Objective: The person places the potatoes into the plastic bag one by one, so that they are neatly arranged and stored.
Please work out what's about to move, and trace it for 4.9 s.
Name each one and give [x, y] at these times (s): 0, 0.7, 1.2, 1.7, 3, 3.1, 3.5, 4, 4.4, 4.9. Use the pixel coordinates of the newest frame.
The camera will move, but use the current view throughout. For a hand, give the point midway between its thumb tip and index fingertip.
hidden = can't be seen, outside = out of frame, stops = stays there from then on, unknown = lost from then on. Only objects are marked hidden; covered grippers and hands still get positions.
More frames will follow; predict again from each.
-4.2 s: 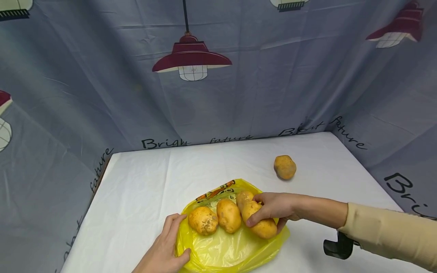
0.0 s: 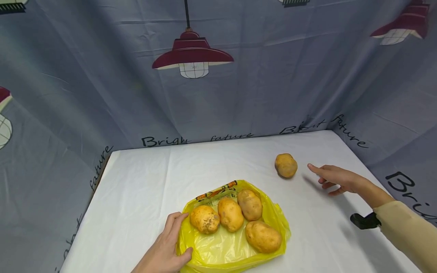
yellow-brown potato: [286, 165] [286, 165] [271, 164] [273, 164] [261, 197] [260, 201] [250, 223] [235, 245] [231, 256] [227, 257]
right hand: [320, 172] [299, 156] [269, 160] [268, 161] [257, 200] [255, 206] [247, 230] [235, 251] [230, 259] [226, 262]

